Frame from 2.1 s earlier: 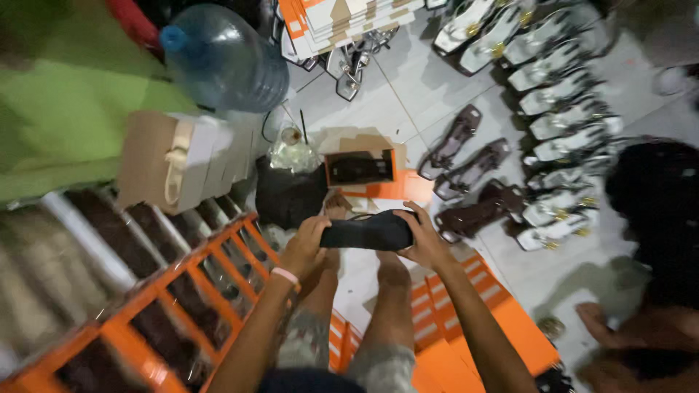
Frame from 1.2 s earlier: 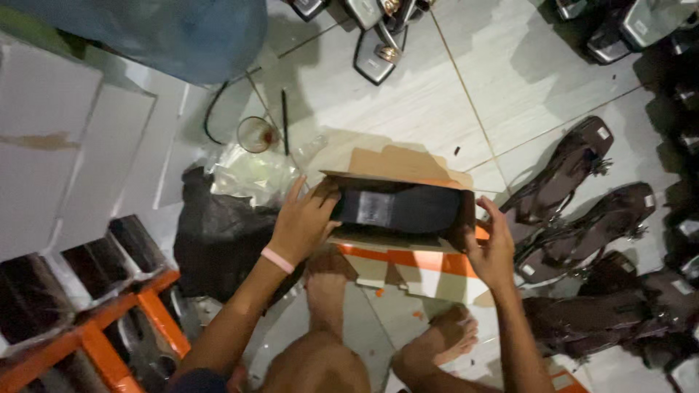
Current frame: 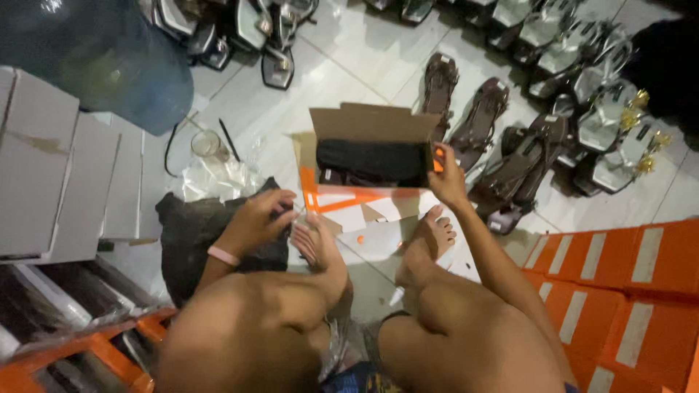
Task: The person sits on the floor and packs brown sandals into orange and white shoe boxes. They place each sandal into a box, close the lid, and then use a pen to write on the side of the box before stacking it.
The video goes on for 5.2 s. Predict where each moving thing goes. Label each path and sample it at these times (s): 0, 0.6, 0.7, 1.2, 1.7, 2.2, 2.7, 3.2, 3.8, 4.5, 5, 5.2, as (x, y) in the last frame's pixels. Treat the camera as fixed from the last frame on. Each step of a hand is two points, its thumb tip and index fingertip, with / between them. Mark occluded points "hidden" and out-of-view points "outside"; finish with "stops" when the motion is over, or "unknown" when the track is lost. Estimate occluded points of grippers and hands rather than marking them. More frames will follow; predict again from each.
black-soled sandal: (371, 158) (376, 156) (373, 157) (377, 161) (379, 171) (375, 165) (365, 165) (364, 164) (363, 165) hidden hidden hidden
orange and white shoe box: (377, 162) (380, 158) (376, 158) (377, 162) (378, 167) (375, 165) (367, 166) (363, 165) (361, 160) (363, 166) stops
left hand: (295, 216)/(294, 197) (263, 180)/(265, 156) (270, 182)/(266, 149) (332, 175)/(335, 146) (339, 194)/(343, 155) (339, 182)/(339, 150) (317, 189)/(312, 156) (330, 194)/(316, 157) (332, 188)/(317, 155) (342, 203)/(344, 190) (334, 201)/(343, 188) (337, 200)/(344, 187)
right hand: (427, 160)/(433, 125) (427, 160)/(435, 131) (425, 156)/(430, 126) (427, 165)/(430, 143) (431, 169)/(435, 151) (430, 168)/(434, 148) (423, 185)/(425, 151) (395, 199)/(407, 149) (356, 134)/(357, 81) (393, 203)/(377, 178) (399, 203)/(375, 182) (397, 206)/(376, 186)

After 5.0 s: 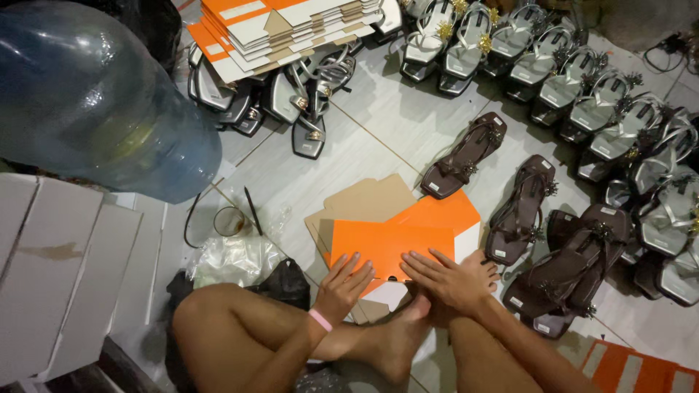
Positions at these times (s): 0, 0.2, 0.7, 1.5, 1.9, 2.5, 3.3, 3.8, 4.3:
orange and white shoe box: (392, 249) (393, 250) (393, 250) (394, 248) (393, 247) (392, 247) (393, 245) (387, 248) (652, 284)
left hand: (360, 283)/(371, 270) (362, 282)/(371, 269) (375, 286)/(374, 273) (385, 291)/(381, 294) (383, 278)/(380, 268) (390, 289)/(387, 280) (392, 281)/(391, 275) (380, 290)/(378, 283) (351, 281)/(348, 261)
right hand: (430, 287)/(404, 263) (428, 291)/(406, 268) (440, 291)/(433, 289) (409, 299)/(404, 291) (407, 289)/(414, 283) (407, 283)/(407, 272) (406, 283)/(400, 266) (391, 278)/(382, 224) outside

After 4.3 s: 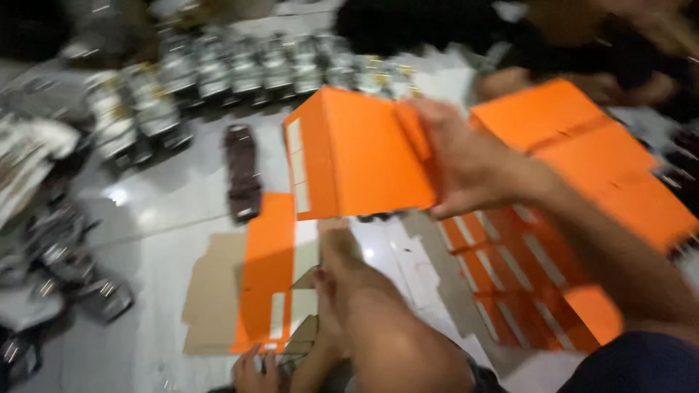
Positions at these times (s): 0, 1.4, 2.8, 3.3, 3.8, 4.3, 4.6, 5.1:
orange and white shoe box: (271, 278) (272, 272) (254, 274) (271, 297) (261, 287) (263, 284) (265, 285) (258, 297)
left hand: (275, 338)/(257, 330) (281, 326)/(280, 306) (292, 348)/(277, 327) (240, 328)/(202, 330) (249, 306)/(242, 294) (251, 308)/(216, 296) (257, 301)/(240, 305) (170, 341)/(178, 328)
right hand: (430, 214)/(411, 102) (525, 261)/(490, 233) (317, 279)/(301, 272) (300, 275)/(310, 266) (290, 250)/(288, 240) (309, 269)/(297, 256) (299, 251)/(290, 223) (306, 243)/(310, 233)

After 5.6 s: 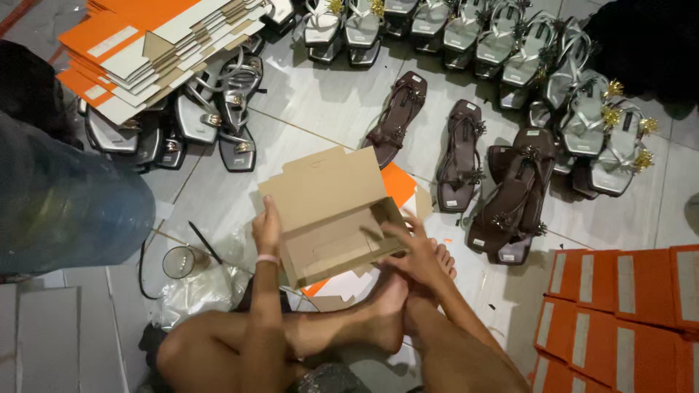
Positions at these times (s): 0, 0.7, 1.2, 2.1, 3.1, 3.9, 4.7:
orange and white shoe box: (333, 227) (332, 238) (332, 238) (332, 238) (332, 238) (665, 202) outside
brown sandal: (460, 155) (460, 139) (448, 233) (463, 220) (351, 235) (609, 204) outside
brown sandal: hidden (456, 165) (377, 204) (358, 243) (352, 252) (593, 249) hidden
left hand: (273, 194)/(277, 199) (257, 255)/(262, 252) (290, 253)/(289, 215) (325, 260)/(318, 230) (311, 260)/(319, 224) (404, 291)/(409, 245) (345, 291)/(364, 279)
right hand: (388, 252)/(396, 221) (451, 180)/(454, 172) (494, 243)/(478, 222) (512, 229)/(519, 236) (393, 229)/(391, 199) outside (518, 264)/(528, 254)

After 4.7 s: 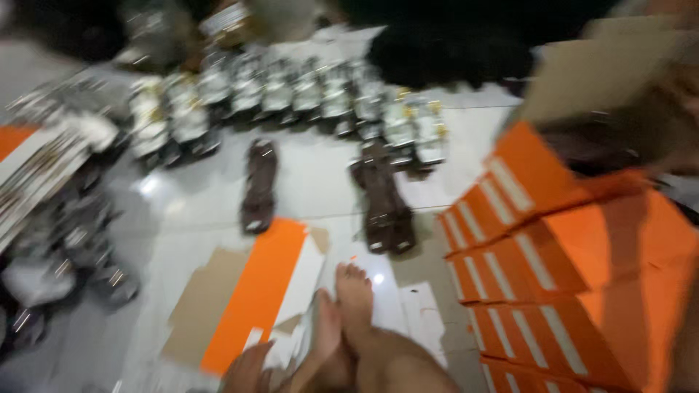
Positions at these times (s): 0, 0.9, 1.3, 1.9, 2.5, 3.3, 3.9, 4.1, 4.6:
orange and white shoe box: (262, 293) (240, 307) (271, 319) (262, 308) (259, 310) (241, 301) (234, 310) stops
brown sandal: (379, 196) (379, 196) (379, 196) (379, 196) (379, 196) (379, 196) (374, 192) (372, 190) (338, 266)
brown sandal: hidden hidden hidden hidden hidden hidden hidden (384, 210) (278, 286)
left hand: (289, 357)/(301, 335) (236, 391)/(195, 382) (231, 357)/(196, 346) (246, 338)/(247, 319) (257, 327)/(240, 333) (167, 323)/(195, 322) outside/(174, 387) outside/(180, 392) (239, 352)/(188, 314)
right hand: (408, 247)/(411, 235) (315, 306)/(294, 298) (294, 311)/(310, 284) (313, 276)/(301, 268) (298, 280)/(291, 243) (323, 293)/(305, 274) (376, 231)/(384, 227) (378, 229)/(386, 219) (389, 265)/(382, 253)

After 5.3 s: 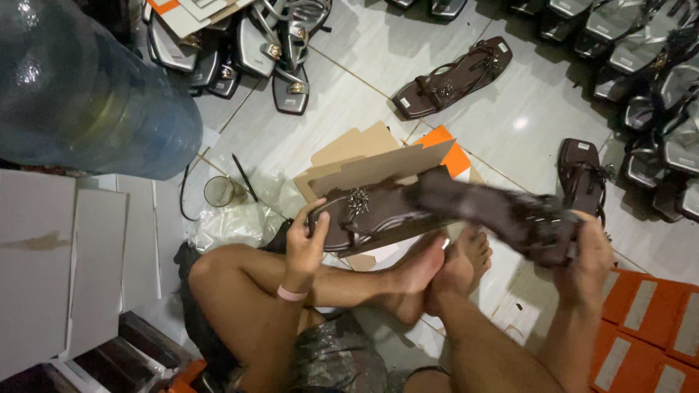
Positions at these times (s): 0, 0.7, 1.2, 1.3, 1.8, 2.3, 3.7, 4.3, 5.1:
orange and white shoe box: (384, 191) (384, 191) (384, 191) (384, 191) (384, 191) (386, 210) outside hidden hidden
orange and white shoe box: (446, 151) (446, 151) (446, 151) (446, 151) (446, 151) (446, 151) (446, 151) (403, 180) (396, 207)
brown sandal: (497, 215) (441, 221) (399, 221) (403, 223) (401, 210) (387, 213) outside hidden hidden
brown sandal: (371, 213) (364, 212) (378, 208) (379, 209) (396, 230) (392, 233) hidden hidden hidden
left hand: (329, 214)/(325, 198) (345, 223)/(345, 195) (360, 243)/(355, 234) (367, 245)/(353, 233) (359, 241)/(351, 207) (344, 233)/(322, 214) (446, 270)/(469, 244) (386, 250)/(394, 243) (331, 220)/(339, 187)
right hand: (589, 225)/(566, 217) (529, 202)/(515, 197) (444, 215)/(442, 196) (445, 217)/(445, 200) (448, 229)/(443, 205) (445, 226)/(464, 201) outside (460, 267)/(461, 246) (399, 206)/(405, 190)

